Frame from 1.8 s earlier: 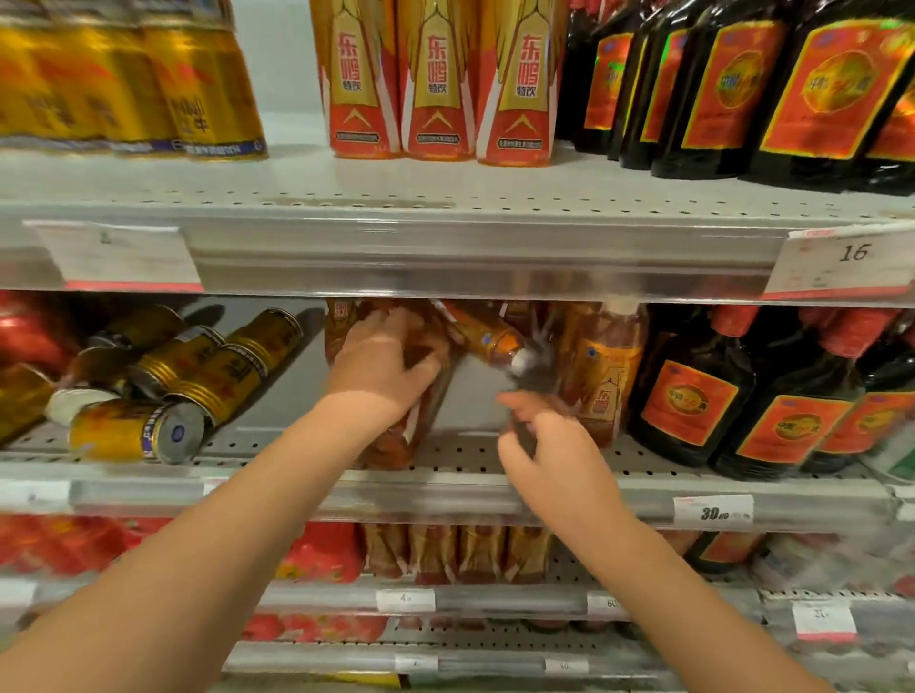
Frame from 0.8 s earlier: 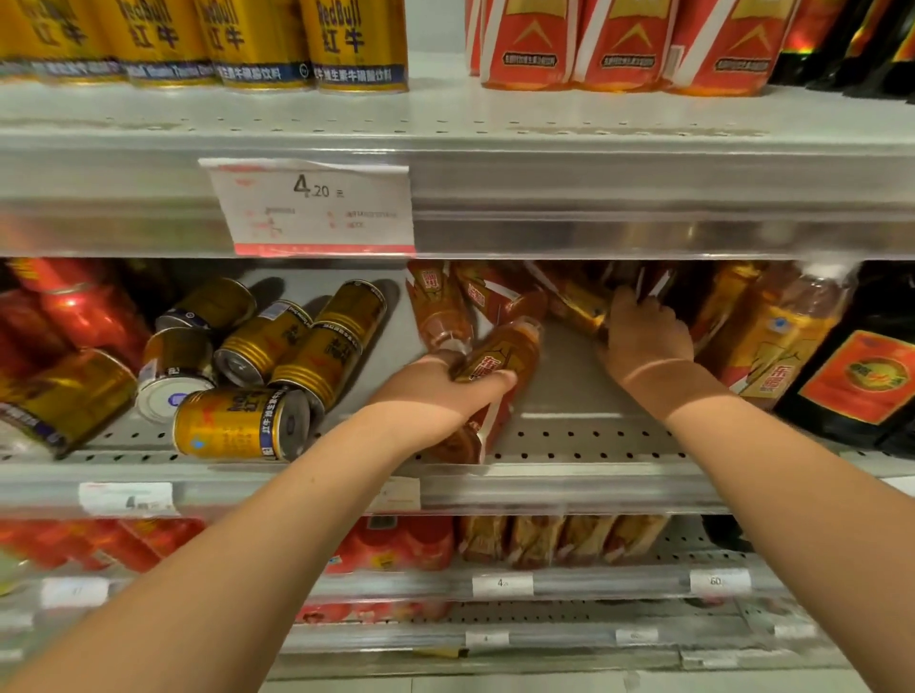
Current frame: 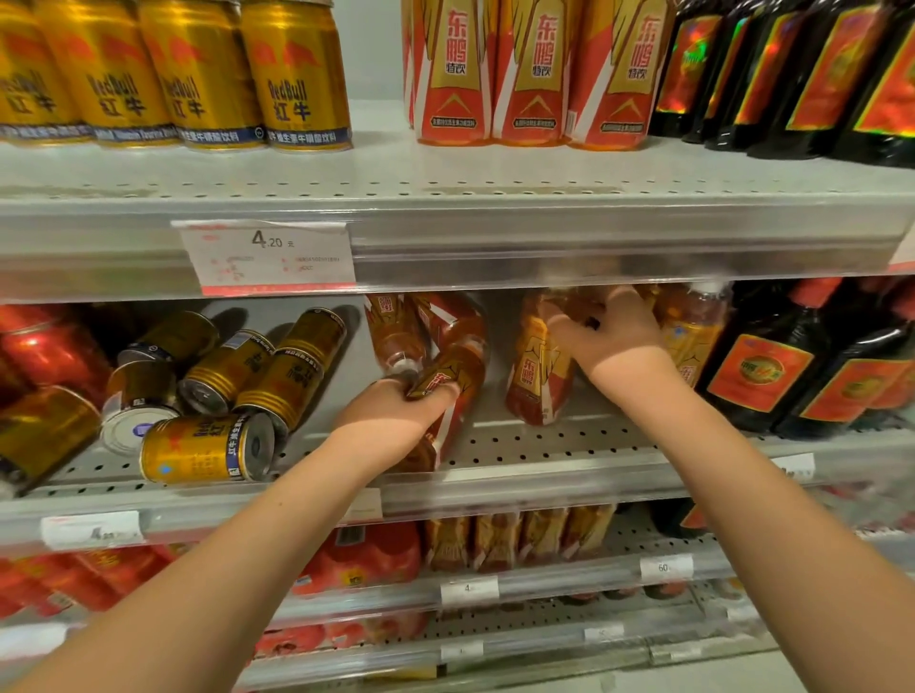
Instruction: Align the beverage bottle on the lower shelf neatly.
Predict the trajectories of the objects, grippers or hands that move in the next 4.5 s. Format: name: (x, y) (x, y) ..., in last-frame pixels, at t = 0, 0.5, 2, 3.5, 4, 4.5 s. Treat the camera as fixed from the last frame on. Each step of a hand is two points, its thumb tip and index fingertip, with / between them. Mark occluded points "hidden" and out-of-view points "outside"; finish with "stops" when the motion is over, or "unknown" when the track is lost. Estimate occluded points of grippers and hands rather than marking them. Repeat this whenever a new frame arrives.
amber Dongpeng drink bottle: (443, 400) (457, 392) (600, 355) (611, 354) stops
amber Dongpeng drink bottle: (396, 334) (396, 334) (396, 334) (383, 347) (397, 324) (417, 357)
amber Dongpeng drink bottle: (450, 319) (450, 319) (450, 319) (449, 321) (508, 369) (500, 376)
left hand: (454, 373)/(427, 384) (467, 373)/(438, 375) (630, 401)/(590, 341) (400, 376)/(352, 344) (397, 308)/(362, 288) (427, 313)/(403, 298)
right hand: (541, 306)/(576, 307) (527, 368)/(569, 338) (600, 419)/(615, 399) (437, 334)/(454, 333) (508, 387)/(541, 354) (486, 405)/(518, 360)

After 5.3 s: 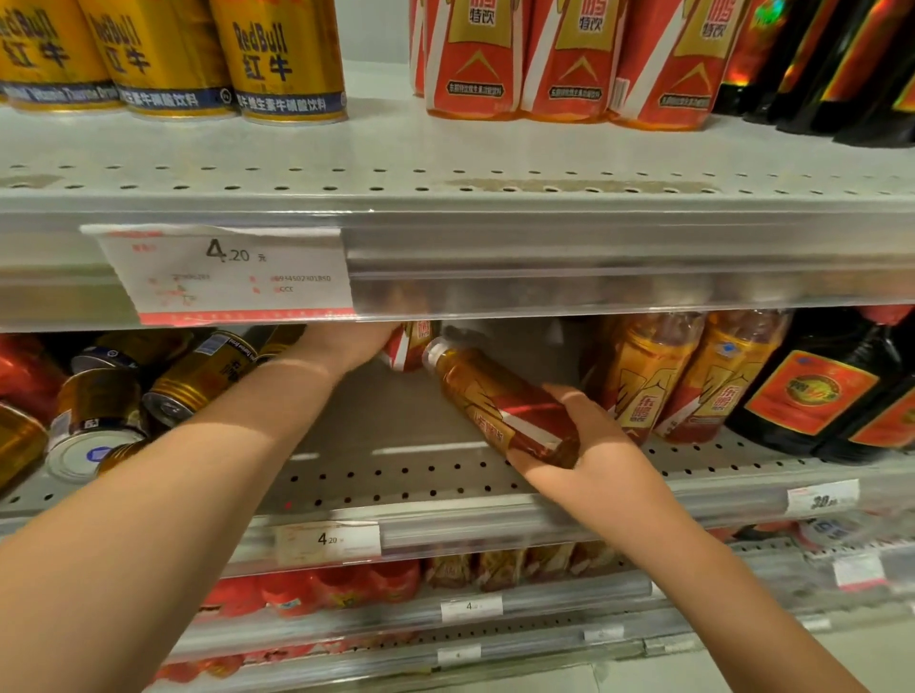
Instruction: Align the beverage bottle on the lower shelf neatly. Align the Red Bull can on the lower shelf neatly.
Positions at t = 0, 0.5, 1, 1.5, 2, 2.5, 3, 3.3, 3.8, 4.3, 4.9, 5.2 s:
amber Dongpeng drink bottle: (479, 357) (509, 347) (507, 345) hidden hidden hidden hidden hidden hidden hidden hidden hidden
amber Dongpeng drink bottle: (503, 404) (509, 421) (480, 396) (518, 386) (522, 385) (555, 379) (564, 379) (566, 374) (584, 386) stops
gold Red Bull can: (120, 457) (120, 457) (120, 457) (120, 457) (120, 457) (120, 457) (120, 457) (120, 457) (120, 457) (120, 457) (150, 481) (161, 487)
gold Red Bull can: (261, 401) (261, 401) (261, 401) (261, 401) (261, 401) (261, 401) (261, 401) (261, 401) (261, 401) (261, 401) (266, 391) (298, 404)
right hand: (513, 455)/(535, 386) (509, 470)/(526, 395) (487, 454)/(521, 380) (505, 453)/(530, 418) (517, 451)/(555, 427) (558, 429)/(573, 453) (570, 433)/(582, 454) (569, 447)/(578, 467) (504, 451)/(489, 456) (267, 411)/(256, 380) (205, 392)/(294, 399) (264, 396)/(314, 400)

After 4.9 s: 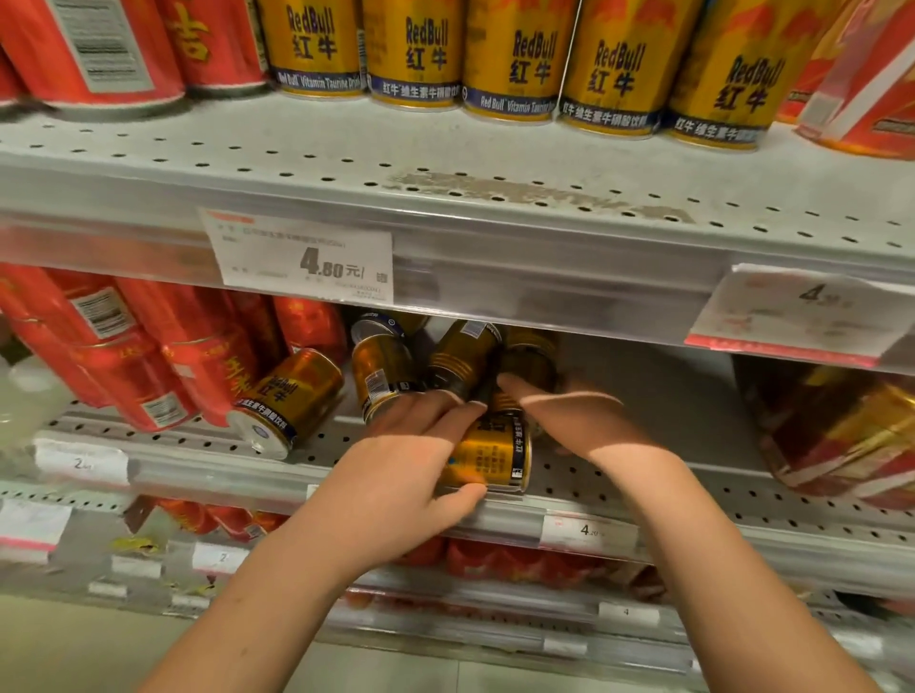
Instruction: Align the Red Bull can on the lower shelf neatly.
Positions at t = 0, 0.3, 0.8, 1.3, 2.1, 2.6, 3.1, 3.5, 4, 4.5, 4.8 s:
gold Red Bull can: (479, 450) (483, 456) (524, 425) (589, 368) (580, 378) (629, 360) (646, 362) (668, 372) (649, 365) (648, 329) (653, 338)
gold Red Bull can: (523, 379) (564, 398) (604, 432) (631, 418) (640, 422) (620, 411) (622, 412) (630, 421) (615, 414) (609, 405) (612, 417)
left hand: (489, 476)/(488, 386) (494, 481)/(493, 392) (540, 460)/(514, 389) (621, 371)/(566, 321) (615, 387)/(541, 329) (641, 363)/(661, 334) (661, 353)/(657, 295) (661, 368)/(657, 330) (658, 376)/(635, 329) (629, 368)/(621, 321) (649, 385)/(626, 338)
right hand: (490, 373)/(529, 388) (548, 388)/(566, 395) (589, 450)/(607, 399) (608, 455)/(640, 407) (659, 384)/(617, 423) (653, 377)/(617, 438) (660, 405)/(657, 396) (609, 417)/(638, 382) (608, 417)/(626, 373) (607, 422)/(615, 380) (600, 425)/(622, 393)

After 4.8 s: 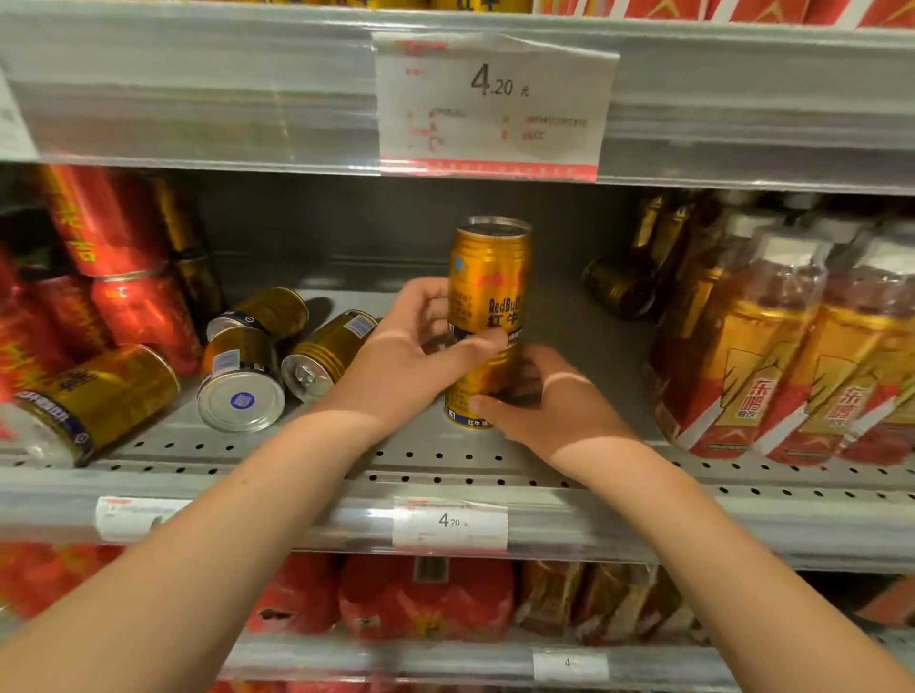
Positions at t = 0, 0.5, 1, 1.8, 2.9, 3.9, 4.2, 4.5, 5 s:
gold Red Bull can: (489, 281) (463, 261) (455, 279) stops
gold Red Bull can: (479, 389) (460, 353) (458, 342) stops
gold Red Bull can: (619, 286) (619, 286) (619, 286) (616, 315) (433, 368) (407, 390) (407, 392) (397, 382) (389, 382)
gold Red Bull can: (329, 353) (329, 353) (329, 353) (329, 353) (329, 353) (348, 338) (336, 311) (315, 312) (310, 291)
left hand: (497, 336)/(474, 295) (471, 309)/(446, 273) (588, 342)/(583, 306) (604, 324)/(608, 281) (458, 383)/(421, 304) (371, 351)/(333, 332) (350, 328)/(325, 292) (324, 351)/(317, 286) (318, 283)/(300, 279)
right hand: (468, 400)/(492, 366) (457, 366)/(470, 330) (602, 405)/(614, 355) (611, 422)/(605, 381) (451, 444)/(468, 326) (382, 434)/(434, 373) (383, 437)/(435, 365) (372, 425)/(423, 351) (367, 421)/(420, 348)

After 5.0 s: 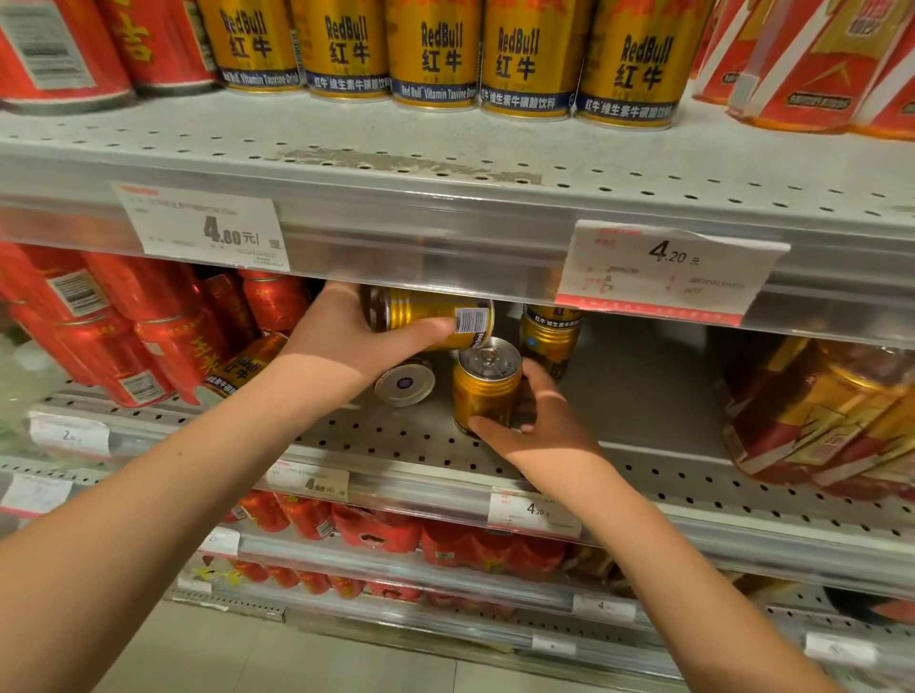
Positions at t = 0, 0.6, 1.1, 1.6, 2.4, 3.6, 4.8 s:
gold Red Bull can: (486, 386) (468, 394) (466, 397) (466, 397) (458, 392) (549, 397) (554, 397)
gold Red Bull can: (436, 319) (469, 326) (476, 335) (476, 335) (492, 329) (586, 346) (577, 339)
gold Red Bull can: (405, 377) hidden hidden hidden (408, 356) (413, 371) (445, 359)
gold Red Bull can: (243, 370) (243, 370) (243, 370) (243, 370) (243, 370) (243, 370) (284, 370)
left hand: (453, 326)/(426, 305) (473, 328)/(462, 302) (422, 342)/(449, 282) (438, 331)/(437, 339) (424, 373)/(407, 329) (426, 388)/(404, 316) (297, 389)/(261, 338)
right hand: (467, 419)/(510, 351) (451, 412)/(487, 348) (451, 413)/(492, 351) (449, 412)/(486, 353) (466, 368)/(491, 328) (539, 395)/(569, 362) (414, 382)/(471, 337)

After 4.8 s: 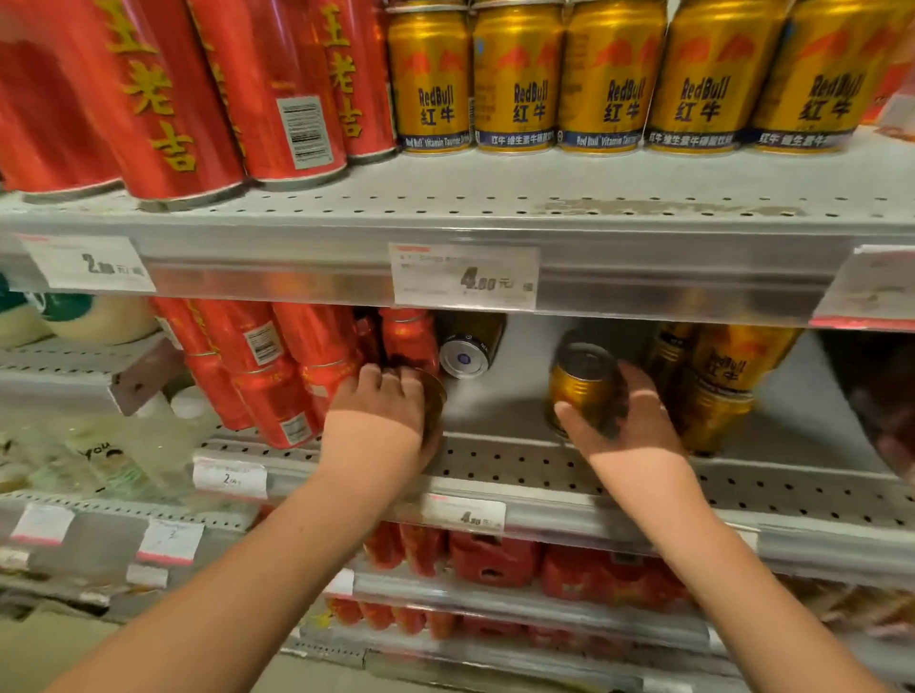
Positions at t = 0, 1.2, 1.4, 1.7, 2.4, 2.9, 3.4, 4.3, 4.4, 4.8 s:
gold Red Bull can: (585, 386) (548, 425) (554, 425) (562, 420) (590, 403) stops
gold Red Bull can: (417, 404) (559, 356) (575, 356) (575, 355) (605, 346) stops
gold Red Bull can: (469, 343) (469, 343) (469, 343) (469, 343) (481, 336) (476, 388) (549, 417) (857, 432) (862, 422) (848, 419)
left hand: (440, 423)/(399, 375) (571, 355)/(551, 314) (583, 367)/(562, 320) (571, 365)/(570, 322) (494, 386)/(496, 337) (480, 420)/(467, 346) (572, 431)/(540, 377) (898, 434)/(825, 386) (897, 420)/(819, 399) (811, 437)/(779, 425)
right hand: (554, 410)/(601, 363) (520, 421)/(564, 384) (527, 421)/(569, 387) (537, 412)/(577, 378) (590, 448)/(632, 403) (598, 447)/(635, 403) (706, 443)/(708, 409) (848, 480)/(853, 421) (857, 468)/(834, 431) (821, 428)/(857, 373)

